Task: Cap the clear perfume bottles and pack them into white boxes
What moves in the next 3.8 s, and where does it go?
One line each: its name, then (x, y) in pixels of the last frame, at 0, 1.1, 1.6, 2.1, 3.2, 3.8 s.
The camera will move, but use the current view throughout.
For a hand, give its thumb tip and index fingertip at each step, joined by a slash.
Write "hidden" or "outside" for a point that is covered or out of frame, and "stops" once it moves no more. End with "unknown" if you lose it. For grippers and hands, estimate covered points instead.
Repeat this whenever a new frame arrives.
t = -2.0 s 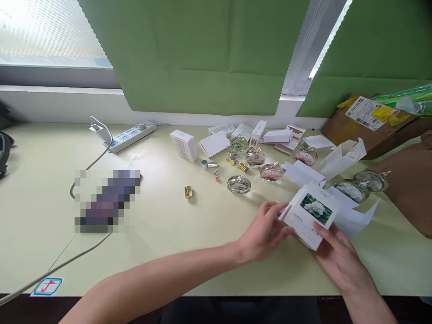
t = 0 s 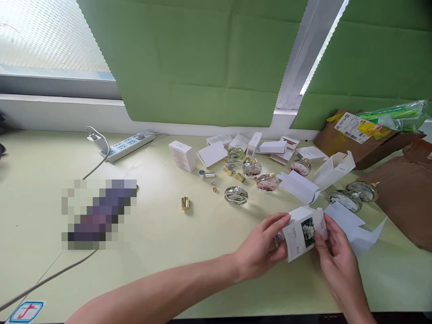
white perfume box with flower picture: (303, 234) (279, 249) (275, 250) stops
white cardboard box liner: (299, 186) (294, 185) (300, 182) (312, 175) (277, 164) (282, 176)
left hand: (286, 250)/(295, 219) (279, 243)/(287, 219) (284, 247)/(281, 206) (262, 222)/(282, 209) (260, 180)/(259, 165) (264, 184)/(265, 170)
right hand: (316, 231)/(323, 214) (289, 194)/(294, 178) (298, 185)/(296, 172) (316, 175)/(323, 162) (291, 176)/(281, 161) (284, 183)/(283, 169)

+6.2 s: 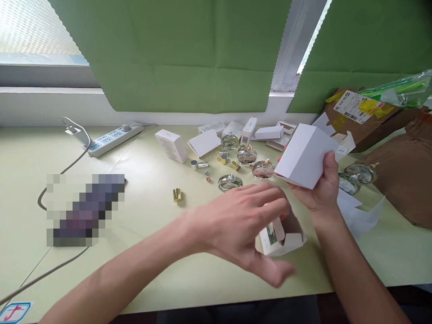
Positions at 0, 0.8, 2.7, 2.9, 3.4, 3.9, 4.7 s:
white perfume box with flower picture: (280, 234) (274, 197) (272, 199) (273, 198) (273, 197) (274, 200) (276, 194)
white cardboard box liner: hidden (328, 145) (309, 148) (307, 148) (307, 156) (303, 154) (299, 151)
left hand: (286, 253)/(285, 230) (271, 203)/(269, 197) (276, 185)/(268, 177) (274, 183)/(261, 165) (271, 184)/(275, 158) (270, 189)/(275, 168) (269, 195)/(280, 175)

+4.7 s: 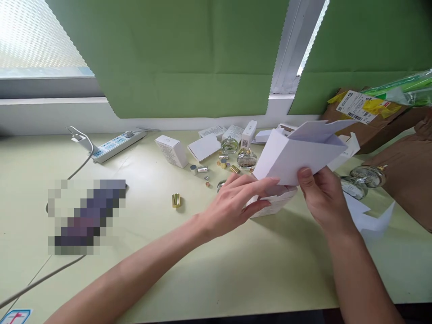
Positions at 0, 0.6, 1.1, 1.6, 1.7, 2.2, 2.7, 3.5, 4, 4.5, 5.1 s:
white perfume box with flower picture: (273, 201) (267, 203) (263, 199) (262, 203) (261, 203) (268, 198) (269, 197) (269, 202) (271, 201) (268, 207) (267, 209)
white cardboard box liner: (297, 156) (291, 172) (280, 163) (278, 168) (277, 169) (277, 173) (277, 186) (272, 184) (273, 183) (270, 189) (271, 193)
left hand: (267, 202)/(277, 181) (264, 191)/(264, 165) (262, 184)/(262, 169) (265, 189)/(259, 181) (266, 189)/(259, 180) (264, 192)/(267, 172) (265, 199)/(264, 186) (262, 196)/(258, 182) (262, 192)/(259, 183) (260, 188)/(261, 186) (257, 192)/(258, 198)
right hand: (299, 168)/(288, 162) (281, 188)/(275, 175) (277, 182)/(273, 173) (275, 186)/(274, 170) (275, 187)/(273, 170) (296, 171)/(282, 164) (282, 183)/(283, 182) (281, 180)/(289, 184) (282, 180)/(289, 184) (281, 190)/(287, 191) (277, 193)/(283, 186)

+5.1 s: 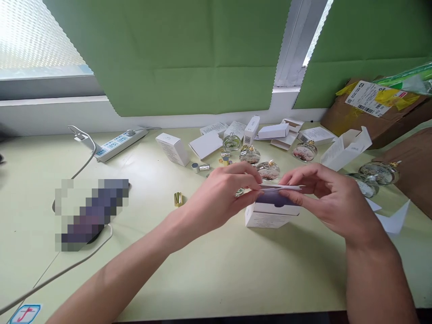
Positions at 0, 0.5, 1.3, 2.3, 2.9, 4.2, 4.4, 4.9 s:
white perfume box with flower picture: (271, 209) (271, 213) (267, 209) (260, 211) (255, 219) (254, 217) (276, 208) (327, 148)
white cardboard box liner: (275, 193) (278, 196) (272, 191) (264, 195) (258, 210) (258, 209) (279, 190) hidden
left hand: (261, 191)/(262, 198) (267, 200)/(275, 196) (252, 199)/(258, 202) (255, 194)/(252, 204) (246, 209)/(249, 208) (246, 217)/(256, 204) (247, 203)/(252, 180) (219, 171)/(222, 166)
right hand: (283, 193)/(289, 185) (278, 199)/(279, 183) (265, 223)/(252, 206) (258, 229)/(247, 208) (252, 237)/(240, 213) (255, 240)/(236, 213) (283, 232)/(263, 206) (307, 157)/(323, 144)

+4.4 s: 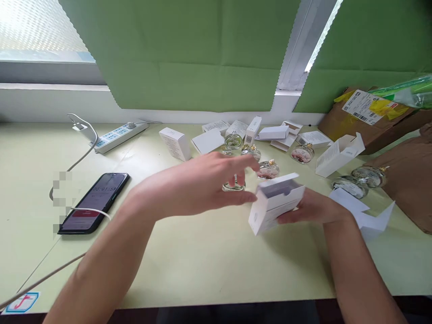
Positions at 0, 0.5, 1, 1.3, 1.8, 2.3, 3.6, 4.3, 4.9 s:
white perfume box with flower picture: (275, 204) (324, 150) (306, 159) (306, 157) (300, 158) stops
left hand: (253, 196)/(257, 176) (223, 167)/(225, 163) (209, 174)/(213, 172) (208, 173)/(210, 175) (211, 171)/(211, 176) (215, 174)/(217, 174) (230, 175)/(229, 178) (234, 174)/(230, 178) (233, 172)/(231, 176)
right hand: (281, 226)/(263, 202) (306, 158)/(321, 146) (295, 163)/(315, 153) (298, 170)/(349, 138) (237, 194)/(243, 167) (224, 190)/(222, 181) (227, 188)/(225, 179) stops

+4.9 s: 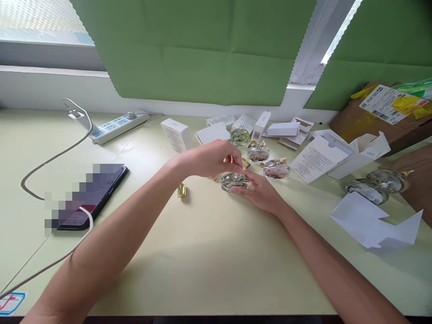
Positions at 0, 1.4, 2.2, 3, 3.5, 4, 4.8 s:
silver cylindrical cap: hidden hidden (210, 171) (218, 163) (235, 161) (240, 165) (237, 167)
left hand: (242, 170)/(238, 173) (244, 171)/(237, 173) (217, 168)/(215, 164) (214, 168)/(218, 163) (231, 162)/(236, 159) (240, 160)/(242, 161) (244, 170)/(238, 172)

